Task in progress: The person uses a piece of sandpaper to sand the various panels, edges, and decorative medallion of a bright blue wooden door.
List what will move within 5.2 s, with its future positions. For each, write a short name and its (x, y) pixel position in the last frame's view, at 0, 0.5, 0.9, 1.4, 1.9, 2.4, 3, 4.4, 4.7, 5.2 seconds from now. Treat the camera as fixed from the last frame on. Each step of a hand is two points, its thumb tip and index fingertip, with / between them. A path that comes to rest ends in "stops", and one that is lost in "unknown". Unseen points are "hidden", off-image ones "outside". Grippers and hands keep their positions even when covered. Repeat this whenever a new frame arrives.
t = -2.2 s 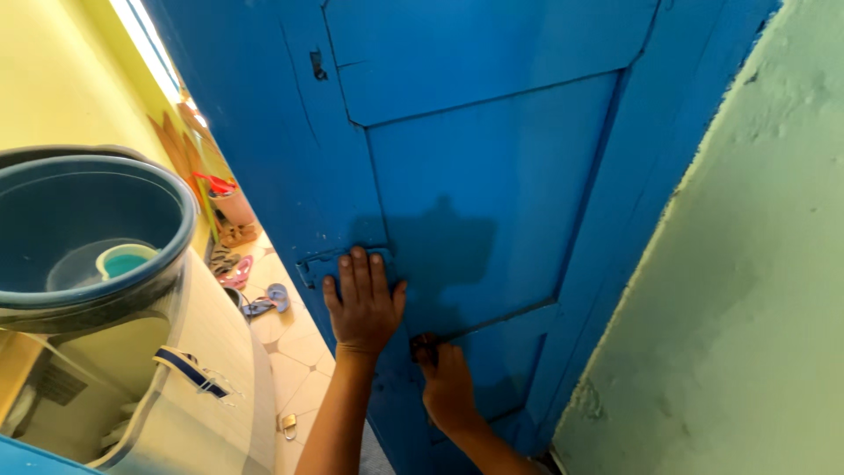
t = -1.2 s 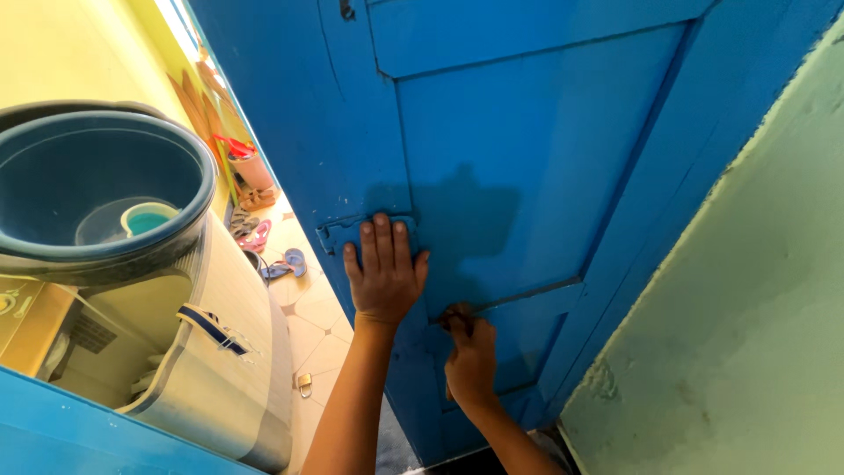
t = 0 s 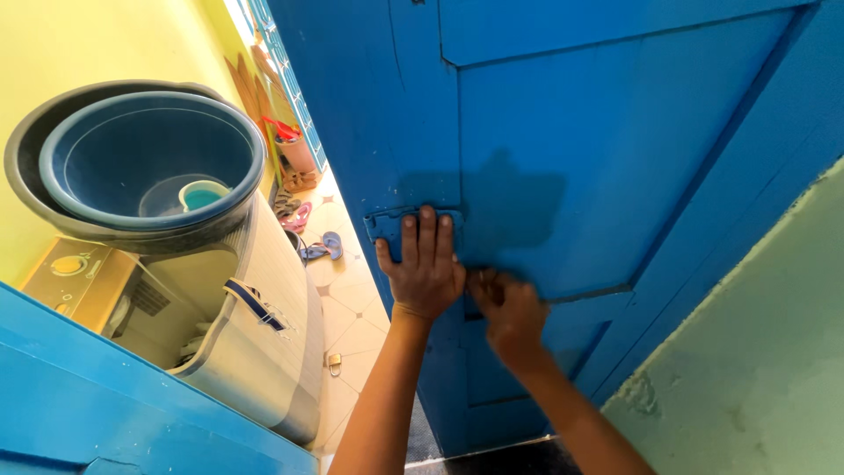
brown piece of sandpaper: (484, 286) (486, 318) (572, 304) (631, 296) (772, 63) (667, 228) (631, 302) outside (746, 198) (725, 185)
right hand: (493, 297)/(470, 275) (503, 341)/(487, 316) (580, 325)/(559, 299) (649, 314)/(630, 280) (782, 102)/(797, 30) (670, 253)/(672, 210) (643, 312)/(637, 288) outside (763, 190)/(745, 203) (734, 196)/(749, 173)

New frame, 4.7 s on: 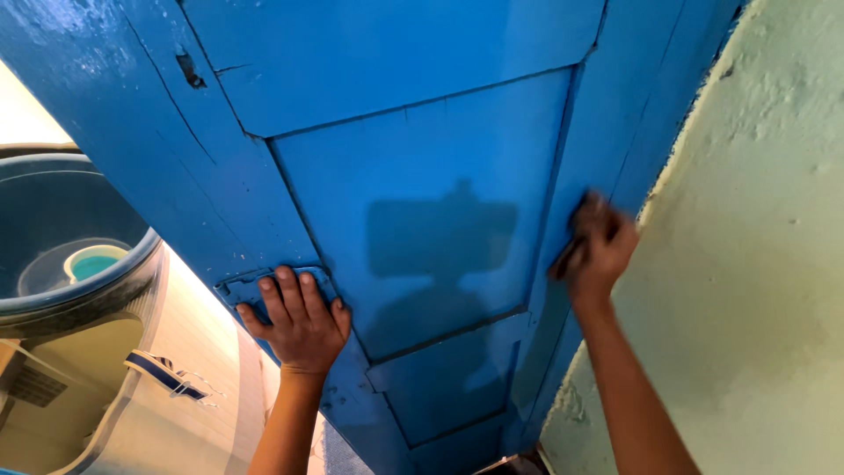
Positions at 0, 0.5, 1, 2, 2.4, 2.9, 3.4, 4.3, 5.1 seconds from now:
brown piece of sandpaper: (585, 222) (570, 211) (621, 200) (558, 314) (408, 369) (477, 344) (500, 336) (486, 341) (487, 336)
left hand: (334, 301)/(300, 271) (332, 299)/(298, 270) (359, 335)/(331, 313) (357, 362)/(349, 339) (351, 369)/(347, 342) (344, 355)/(351, 334) stops
right hand: (595, 214)/(586, 226) (579, 219)/(585, 199) (624, 208)/(621, 204) (553, 318)/(563, 307) (423, 374)/(425, 361) (474, 350)/(476, 347) (508, 342)/(508, 334) (488, 341)/(498, 337) (488, 337)/(498, 331)

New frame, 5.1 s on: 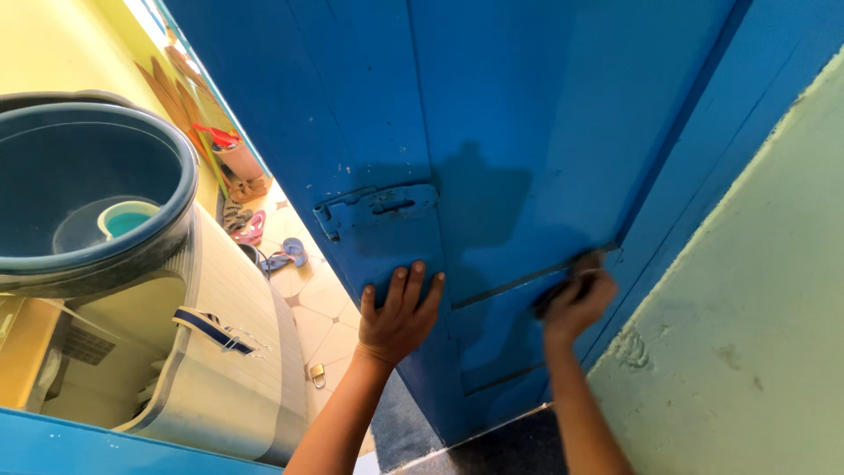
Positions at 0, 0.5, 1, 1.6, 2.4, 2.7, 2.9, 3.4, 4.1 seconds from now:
brown piece of sandpaper: (576, 274) (434, 343) (472, 335) (490, 333) (471, 342) (475, 343) (467, 354) (472, 351) (581, 290)
right hand: (579, 275)/(589, 269) (434, 340)/(426, 345) (482, 332)/(488, 333) (486, 324)/(505, 319) (476, 332)/(480, 327) (483, 330)/(490, 328) (477, 334)/(481, 323) (481, 336)/(485, 321) (594, 275)/(605, 266)

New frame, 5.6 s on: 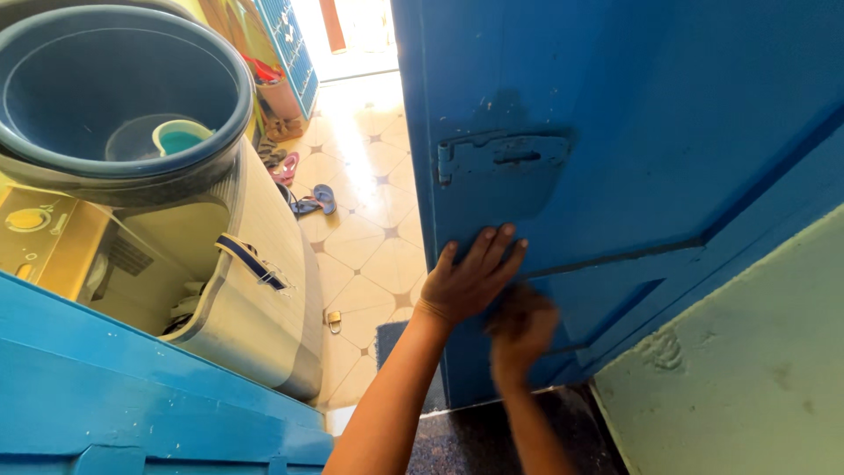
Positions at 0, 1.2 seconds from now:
left hand: (506, 262)/(519, 239) (509, 288)/(516, 260)
right hand: (515, 304)/(519, 302) (522, 301)/(523, 285)

